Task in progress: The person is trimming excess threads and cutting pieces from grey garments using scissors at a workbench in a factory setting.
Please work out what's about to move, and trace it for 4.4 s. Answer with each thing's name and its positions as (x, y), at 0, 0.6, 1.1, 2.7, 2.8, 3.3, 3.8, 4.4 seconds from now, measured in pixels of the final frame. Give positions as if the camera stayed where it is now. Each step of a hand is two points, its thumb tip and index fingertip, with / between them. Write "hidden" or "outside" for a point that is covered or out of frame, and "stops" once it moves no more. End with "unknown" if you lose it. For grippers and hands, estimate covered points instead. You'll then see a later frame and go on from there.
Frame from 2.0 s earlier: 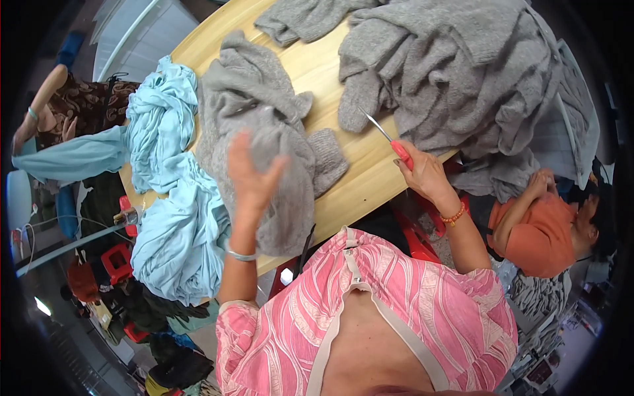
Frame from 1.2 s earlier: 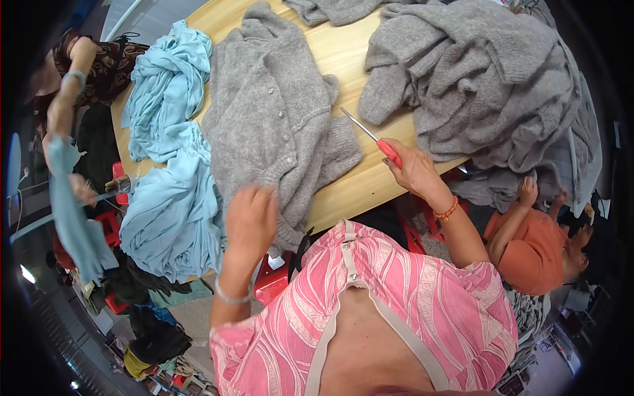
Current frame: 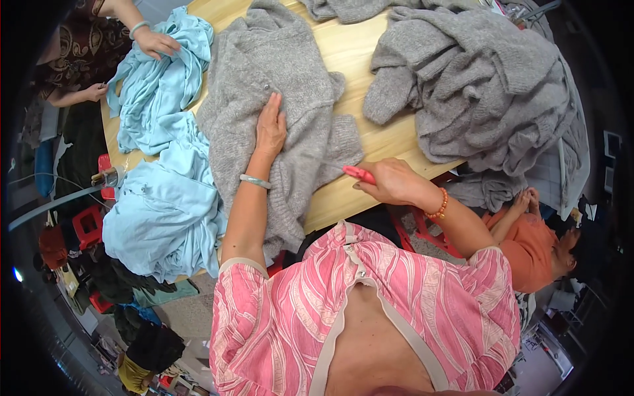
red-handled scissors: (346, 169) (334, 146) (340, 171) (354, 146) (360, 147) (285, 158) (362, 177) (377, 146)
grey knit cardigan: (275, 119) (278, 121) (276, 130) (270, 138) (276, 135) (296, 117) (265, 147) (282, 131)
left hand: (281, 113)/(279, 94) (287, 108)/(277, 86) (274, 168)/(270, 147) (245, 184)/(228, 171) (257, 175)/(235, 158) (253, 189)/(254, 178) (125, 167)/(122, 154) (317, 151)/(312, 125)
right hand: (360, 186)/(364, 175) (352, 161)/(359, 152) (356, 185)/(359, 173) (364, 161)/(364, 148) (368, 163)/(368, 150) (304, 190)/(284, 160) (379, 208)/(352, 178) (381, 163)/(380, 144)

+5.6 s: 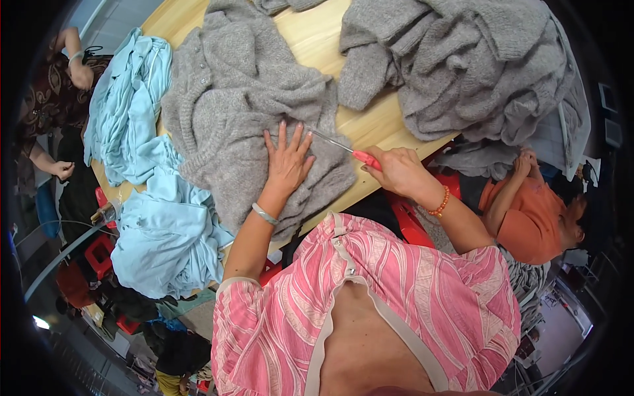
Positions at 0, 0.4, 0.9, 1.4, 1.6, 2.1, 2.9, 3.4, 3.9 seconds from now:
red-handled scissors: (355, 153) (299, 142) (340, 151) (344, 158) (316, 153) (327, 152) (328, 145) (300, 179) hidden
grey knit cardigan: (260, 134) (257, 129) (254, 132) (256, 137) (258, 133) (250, 137) (253, 139) (249, 124) hidden
left hand: (313, 156)/(311, 135) (315, 155)/(314, 135) (315, 155)/(313, 136) (277, 137)/(268, 116) (279, 139)/(274, 117) (251, 117)/(246, 108) (180, 133)/(150, 123) (144, 144)/(131, 127) (481, 223)/(498, 225)
right hand: (369, 166)/(375, 155) (320, 157)/(326, 145) (352, 165)/(359, 157) (357, 171)/(363, 158) (337, 169)/(344, 160) (345, 170)/(349, 157) (344, 161)/(345, 147) (329, 191)/(321, 177) (508, 96)/(474, 35)

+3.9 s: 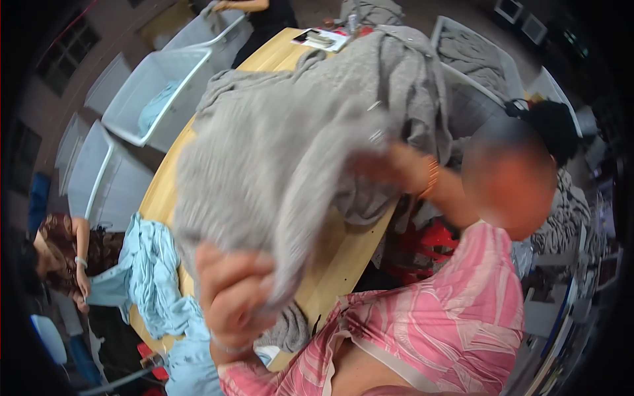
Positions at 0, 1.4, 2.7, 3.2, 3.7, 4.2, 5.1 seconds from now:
red-handled scissors: hidden (330, 205) (341, 235) (351, 249) (359, 260) (350, 243) (349, 243)
grey knit cardigan: (272, 173) (364, 110) stops
grey knit cardigan: hidden (233, 232) (240, 230) (242, 234) (238, 231) (239, 253) (229, 253)
left hand: (283, 285)/(266, 284) (311, 245)/(287, 231) (312, 243)/(289, 226) (313, 248)/(293, 230) (322, 256)/(315, 245) (235, 334)/(229, 328) (277, 314)/(251, 308)
right hand: (333, 186)/(303, 160) (346, 216)/(330, 201) (355, 241)/(349, 228) (366, 251)/(367, 242) (375, 264)/(378, 255) (363, 250)/(361, 240) (362, 249)/(358, 240)

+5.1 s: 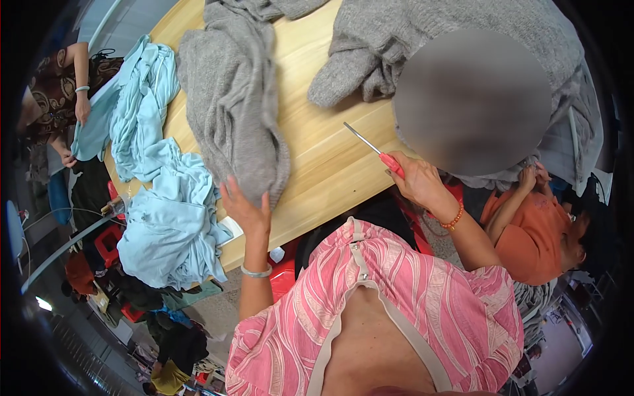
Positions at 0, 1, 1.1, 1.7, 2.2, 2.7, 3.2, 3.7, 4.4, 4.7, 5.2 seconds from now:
red-handled scissors: (381, 155) (327, 136) (320, 119) (328, 117) (338, 103) (341, 85) (327, 87) (327, 105) (405, 128) (440, 106) (422, 115)
grey knit cardigan: (233, 104) (240, 113) (240, 114) (241, 111) (241, 99) (239, 98) (240, 100) (233, 103) (290, 96) (353, 72) (352, 78)
left hand: (259, 194)/(234, 178) (272, 126)/(269, 125) (273, 127)/(269, 126) (267, 134)/(250, 122) (279, 68)/(279, 69) (283, 64)/(277, 64) (281, 67)/(283, 65) (267, 81)/(263, 87) (295, 100)/(276, 88) (367, 99)/(349, 67) outside
right hand: (392, 171)/(394, 158) (346, 149)/(352, 142) (338, 135)/(343, 125) (345, 132)/(347, 118) (351, 123)/(357, 112) (354, 103)/(358, 93) (339, 107)/(347, 102) (337, 126)/(344, 118) (402, 148)/(411, 135) (435, 130)/(446, 112) (424, 133)/(424, 113)

